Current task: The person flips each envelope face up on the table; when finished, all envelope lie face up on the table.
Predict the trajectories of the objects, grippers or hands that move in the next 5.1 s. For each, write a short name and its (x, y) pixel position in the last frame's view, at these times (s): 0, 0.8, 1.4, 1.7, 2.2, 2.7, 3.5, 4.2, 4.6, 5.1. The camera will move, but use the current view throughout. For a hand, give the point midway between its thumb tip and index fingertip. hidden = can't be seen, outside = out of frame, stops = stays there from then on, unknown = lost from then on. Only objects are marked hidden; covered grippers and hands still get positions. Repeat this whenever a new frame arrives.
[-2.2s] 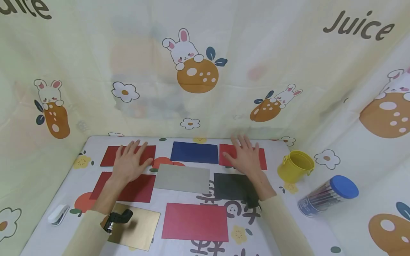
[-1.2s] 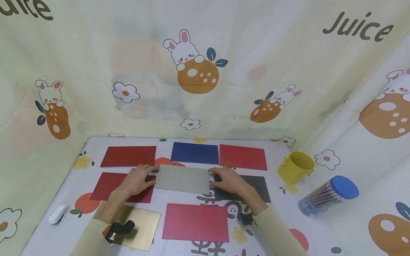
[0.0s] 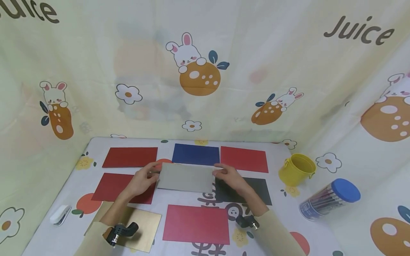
gray envelope: (186, 178) (185, 172) (185, 171) (185, 171) (184, 171) (184, 164) (185, 171) (186, 177) stops
left hand: (168, 168) (166, 162) (165, 163) (165, 164) (165, 165) (164, 164) (167, 167) (169, 174) (167, 176) (168, 177)
right hand: (220, 168) (222, 160) (222, 159) (221, 160) (220, 163) (219, 166) (218, 170) (219, 176) stops

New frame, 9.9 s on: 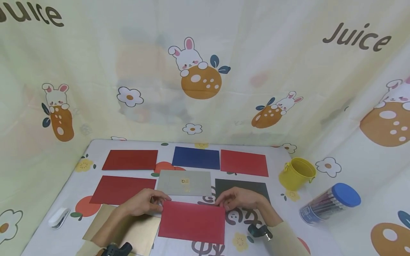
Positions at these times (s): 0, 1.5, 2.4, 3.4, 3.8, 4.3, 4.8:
pinkish-red envelope: (192, 222) (194, 203) (190, 178) (195, 208) (196, 222) stops
left hand: (175, 202) (173, 192) (172, 177) (174, 194) (176, 203) stops
right hand: (227, 203) (228, 191) (226, 176) (228, 191) (232, 202) stops

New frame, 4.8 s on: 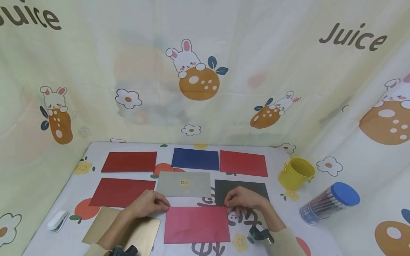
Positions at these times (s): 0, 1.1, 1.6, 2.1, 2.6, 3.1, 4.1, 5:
gold envelope: (127, 233) (127, 233) (122, 231) (122, 230) (122, 229) (124, 227) (140, 208) (145, 181)
left hand: (177, 205) (135, 204) (126, 208) (123, 210) (121, 209) (120, 203) (121, 189) (129, 184)
right hand: (232, 203) (188, 207) (171, 214) (169, 214) (167, 212) (167, 209) (183, 185) (188, 174)

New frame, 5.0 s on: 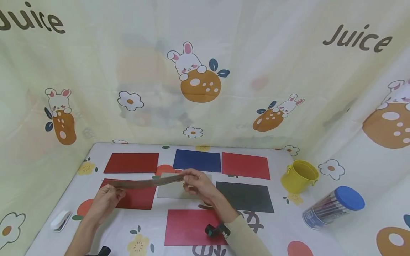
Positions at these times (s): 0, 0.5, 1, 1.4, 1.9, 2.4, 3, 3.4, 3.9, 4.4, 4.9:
gold envelope: (145, 183) (147, 172) (151, 182) (148, 191) (138, 203) (130, 220) (125, 226) (124, 227) stops
left hand: (130, 185) (129, 179) (129, 179) (128, 187) (121, 191) (114, 203) (109, 207) (108, 210) (107, 211) (107, 211) (111, 189)
right hand: (189, 175) (189, 172) (190, 177) (187, 182) (178, 190) (172, 201) (168, 205) (167, 205) (166, 208) (166, 207) (164, 192)

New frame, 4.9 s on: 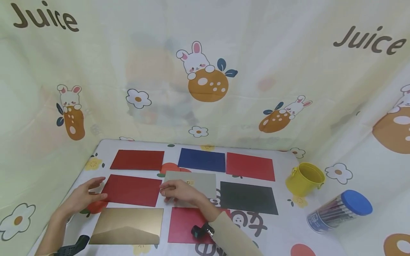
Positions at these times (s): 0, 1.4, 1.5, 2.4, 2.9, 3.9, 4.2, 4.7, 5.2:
dark red envelope: (131, 191) (133, 191) (133, 191) (141, 182) (158, 174) (195, 173) (199, 175) stops
left hand: (117, 185) (117, 182) (117, 182) (123, 177) (138, 169) (176, 170) (180, 172) stops
right hand: (169, 189) (170, 185) (170, 184) (179, 171) (196, 164) (230, 166) (234, 170) (237, 172) (236, 174)

